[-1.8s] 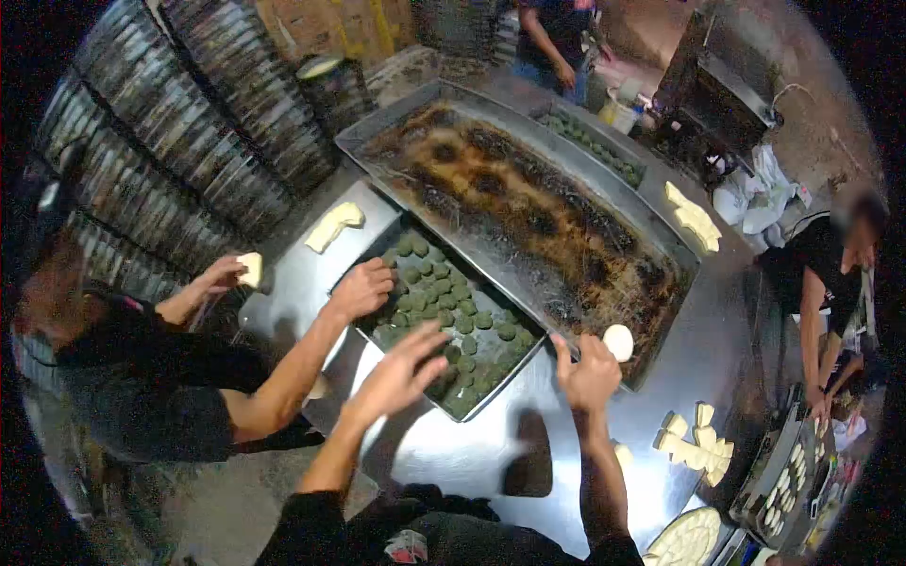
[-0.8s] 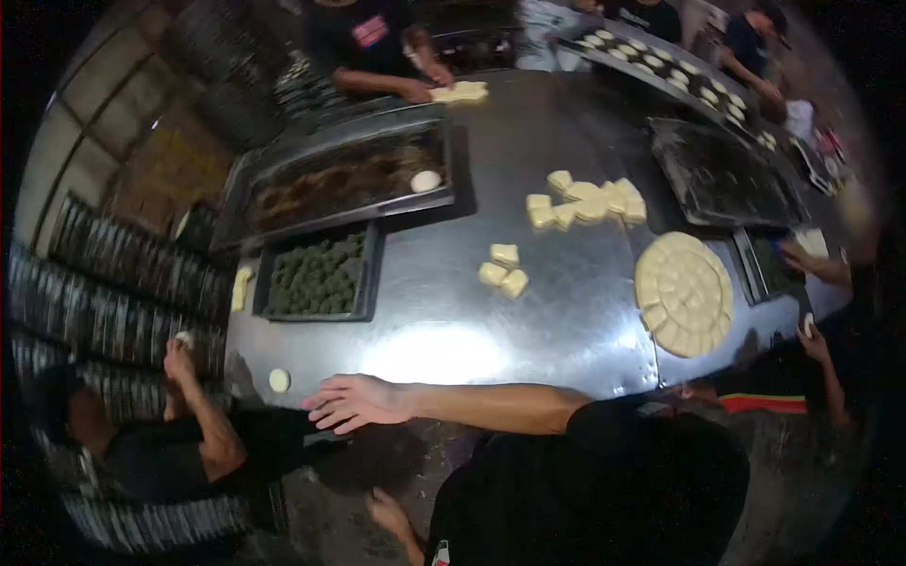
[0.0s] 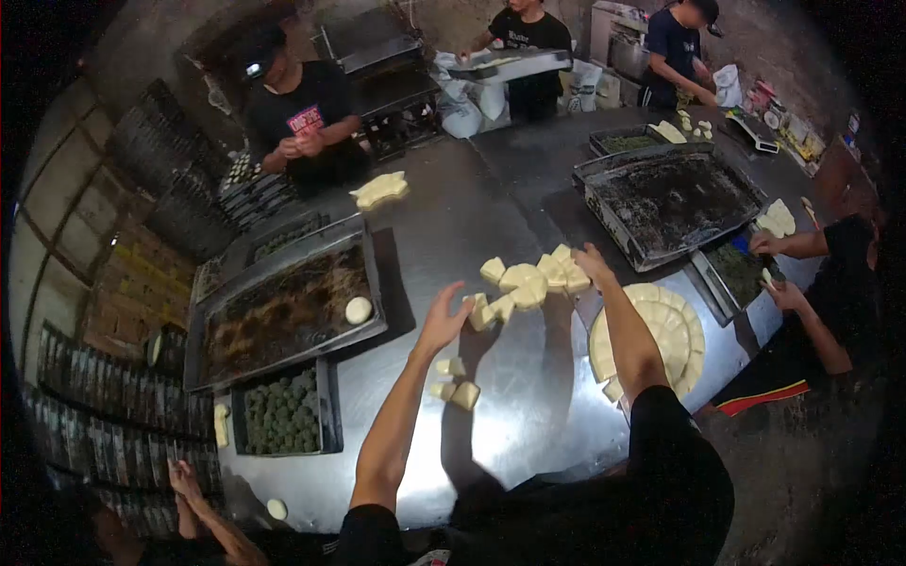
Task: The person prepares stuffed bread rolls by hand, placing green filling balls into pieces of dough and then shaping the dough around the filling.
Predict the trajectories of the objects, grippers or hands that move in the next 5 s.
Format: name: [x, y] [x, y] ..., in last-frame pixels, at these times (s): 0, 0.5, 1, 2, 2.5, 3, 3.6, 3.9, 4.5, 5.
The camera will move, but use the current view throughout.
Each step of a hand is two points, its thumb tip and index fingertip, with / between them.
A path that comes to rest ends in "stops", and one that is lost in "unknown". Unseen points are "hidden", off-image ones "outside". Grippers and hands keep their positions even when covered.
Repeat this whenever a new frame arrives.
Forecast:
large bunch of dough pieces: [531, 284] [524, 288] [525, 320] [350, 485] stops
small bunch of dough pieces: [454, 385] [454, 385] [454, 385] [455, 367] [386, 450] [378, 448] stops
pale dough piece: hidden hidden hidden hidden hidden [459, 431] [405, 471] [320, 477] [308, 452] [395, 465]
left hand: [470, 300]/[458, 285] [524, 280]/[507, 266] [519, 321]/[500, 300] [481, 393]/[432, 369] [387, 466]/[354, 443] [434, 449]/[430, 434] [406, 479]/[394, 470] [320, 479]/[329, 479] [292, 452]/[309, 445] [391, 462]/[394, 450]
right hand: [568, 251]/[584, 243] [547, 271]/[555, 269] [539, 311]/[525, 304] [456, 344]/[459, 329] [387, 444]/[389, 427] [456, 431]/[460, 417] [394, 448]/[402, 462] [299, 430]/[320, 430] [302, 444]/[294, 428] [399, 473]/[385, 458]

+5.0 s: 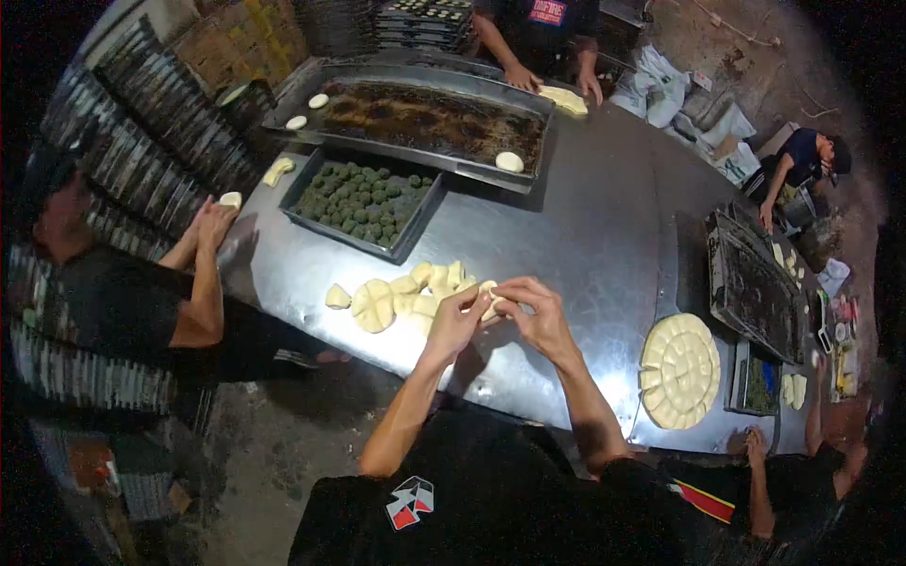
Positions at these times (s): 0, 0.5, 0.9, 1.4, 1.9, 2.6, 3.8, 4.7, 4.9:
pale dough piece: [488, 300] [462, 340] [431, 279] [509, 276] [539, 328] [519, 297] [456, 151] stops
pale dough piece: hidden hidden hidden hidden [472, 291] [479, 308] [429, 282] [421, 242] [467, 262]
green filling ball: hidden hidden hidden hidden hidden hidden hidden [423, 240] [469, 261]
left hand: [488, 295]/[491, 288] [464, 340]/[469, 319] [423, 269]/[433, 265] [502, 261]/[518, 263] [381, 360]/[385, 350] [479, 310]/[482, 297] [424, 277]/[426, 277] [415, 234]/[426, 240] [458, 253]/[469, 253]
right hand: [499, 307]/[496, 285] [477, 357]/[467, 330] [439, 284]/[437, 266] [516, 283]/[517, 273] [553, 273]/[570, 264] [524, 300]/[527, 284] [435, 235]/[441, 254] [433, 255]/[435, 223] [472, 279]/[476, 243]

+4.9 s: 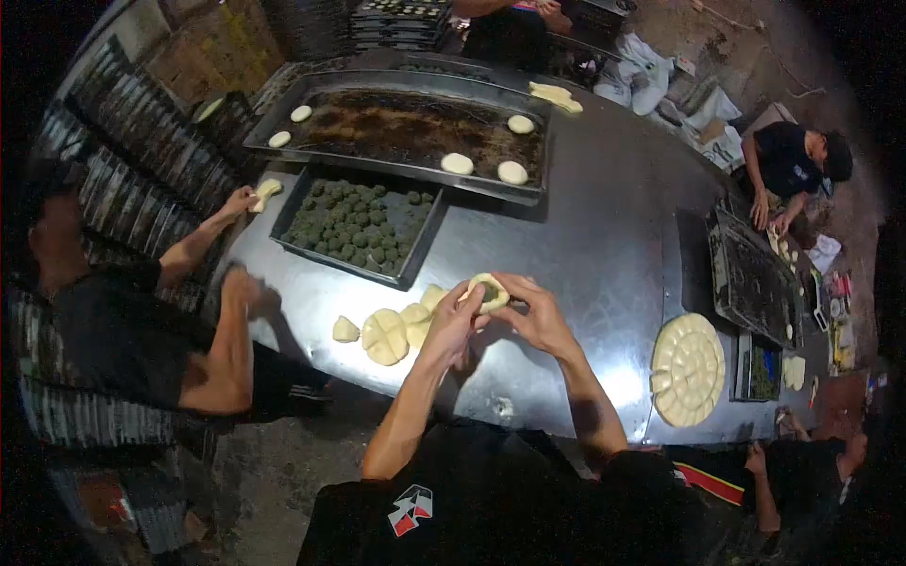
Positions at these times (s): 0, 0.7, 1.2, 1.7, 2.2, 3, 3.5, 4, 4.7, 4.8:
pale dough piece: [486, 293] [475, 339] [474, 292] [548, 347] [540, 331] [462, 162] stops
pale dough piece: hidden hidden hidden hidden hidden [469, 307] [355, 287] [477, 306] [353, 305] [364, 289]
left hand: [477, 285]/[486, 282] [468, 340]/[474, 316] [464, 280]/[475, 278] [474, 301]/[483, 290] [406, 377]/[412, 366] [473, 319]/[473, 298] [355, 284]/[357, 277] [476, 312]/[467, 296] [342, 300]/[357, 300] [353, 286]/[370, 287]
right hand: [494, 313]/[496, 275] [491, 346]/[482, 328] [482, 299]/[480, 287] [554, 342]/[556, 339] [523, 320]/[537, 310] [460, 167]/[460, 152] [411, 151]/[412, 149] [501, 273]/[491, 298] [390, 242]/[402, 231] [389, 247]/[397, 236]

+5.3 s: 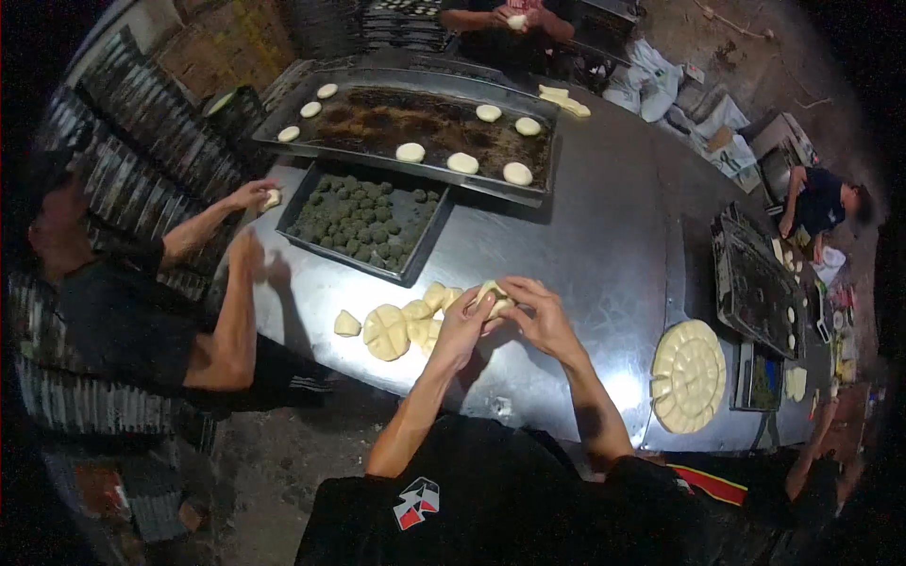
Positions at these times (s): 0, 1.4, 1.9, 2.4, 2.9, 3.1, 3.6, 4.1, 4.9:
pale dough piece: [490, 299] [547, 292] [564, 352] [551, 349] [529, 172] [523, 133] [522, 146] stops
pale dough piece: hidden hidden [470, 358] [452, 344] [472, 348] [449, 323] [466, 279] [350, 300] [501, 320]
green filling ball: hidden hidden hidden hidden hidden hidden hidden [391, 225] [503, 318]
left hand: [490, 294]/[495, 288] [540, 289]/[540, 283] [456, 350]/[454, 336] [474, 355]/[463, 345] [475, 354]/[480, 331] [454, 329]/[457, 309] [464, 282]/[460, 269] [346, 291]/[357, 289] [497, 316]/[504, 308]
right hand: [502, 315]/[501, 284] [547, 295]/[550, 281] [584, 317]/[594, 305] [548, 326]/[555, 313] [529, 179]/[533, 165] [522, 141]/[527, 132] [474, 242]/[468, 261] [390, 226]/[394, 218] [512, 337]/[507, 307]

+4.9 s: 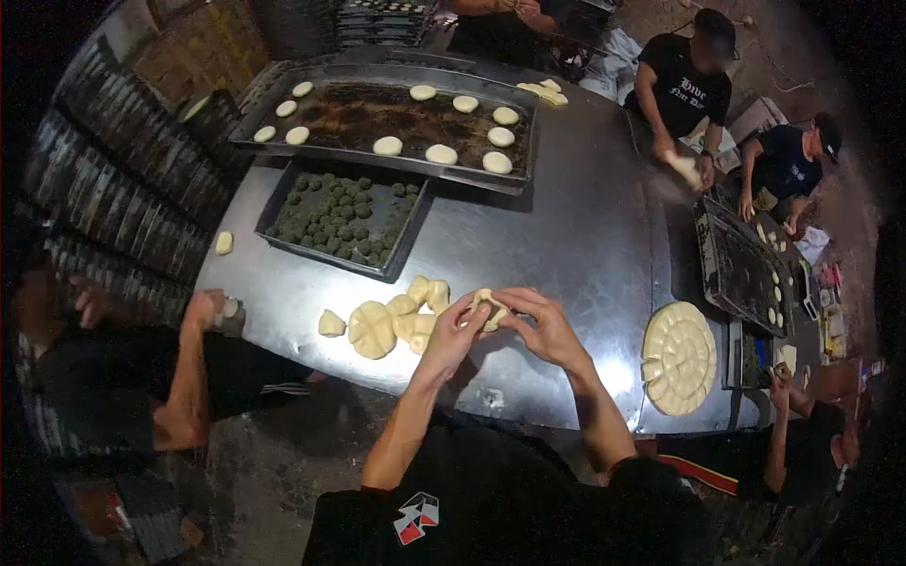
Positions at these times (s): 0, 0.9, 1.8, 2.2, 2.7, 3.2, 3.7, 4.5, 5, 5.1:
pale dough piece: [488, 310] [379, 295] [553, 352] [536, 337] [530, 310] [453, 125] stops
pale dough piece: hidden hidden [438, 349] [428, 336] [469, 324] [349, 294] [451, 268] [336, 285] [455, 302] [480, 310]
green filling ball: hidden hidden hidden hidden hidden hidden hidden [354, 228] [461, 300] [483, 308]
left hand: [484, 306]/[490, 298] [374, 289]/[382, 279] [487, 365]/[485, 354] [448, 337]/[436, 332] [479, 330]/[471, 315] [357, 297]/[347, 287] [447, 280]/[440, 261] [327, 289]/[341, 286] [452, 299]/[461, 299] [475, 306]/[481, 303]
right hand: [501, 326]/[494, 296] [389, 296]/[388, 281] [582, 316]/[592, 306] [531, 307]/[540, 303] [537, 312]/[540, 303] [451, 128]/[458, 120] [465, 237]/[450, 262] [353, 230]/[365, 223] [478, 324]/[476, 283] [497, 336]/[496, 294]

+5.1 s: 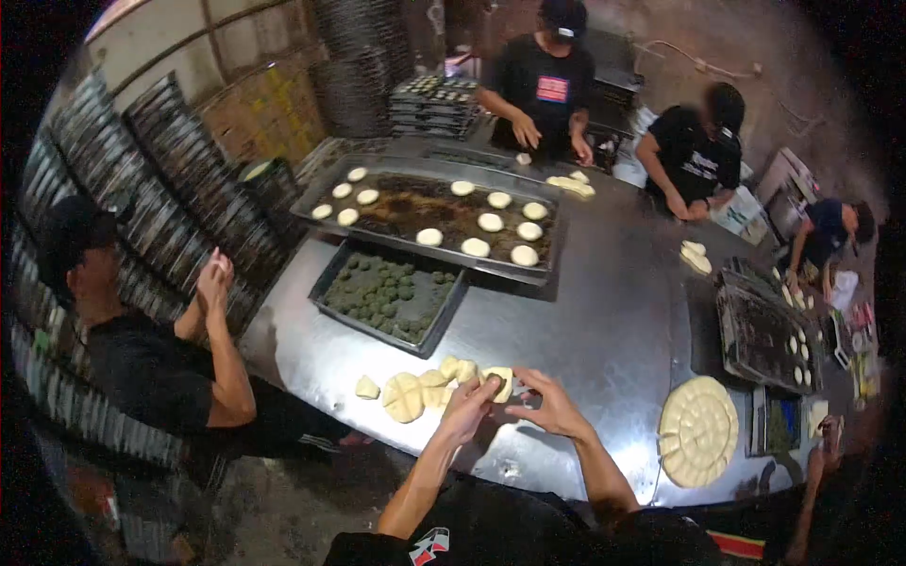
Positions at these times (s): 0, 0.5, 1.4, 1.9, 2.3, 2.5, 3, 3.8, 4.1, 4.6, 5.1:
pale dough piece: [497, 383] [518, 403] [497, 358] [563, 404] [556, 415] [548, 402] [545, 421] [417, 196] [376, 216] [379, 223] [379, 223]
pale dough piece: hidden [466, 372] [466, 372] [466, 372] [466, 372] [466, 372] [467, 374] [437, 355] [424, 346] [418, 324] [428, 354]
left hand: [493, 380]/[500, 378] [509, 410]/[515, 382] [489, 349]/[492, 347] [554, 385]/[552, 378] [436, 412]/[438, 407] [422, 401]/[425, 396] [464, 371]/[471, 363] [436, 357]/[446, 351] [427, 356]/[428, 340] [424, 336]/[418, 320] [430, 353]/[432, 348]
right hand: [509, 405]/[511, 370] [521, 405]/[518, 392] [504, 362]/[503, 347] [570, 404]/[568, 398] [573, 365]/[584, 361] [538, 376]/[550, 374] [554, 422]/[555, 413] [421, 201]/[423, 197] [386, 222]/[384, 216] [422, 317]/[424, 320] [435, 314]/[439, 329]

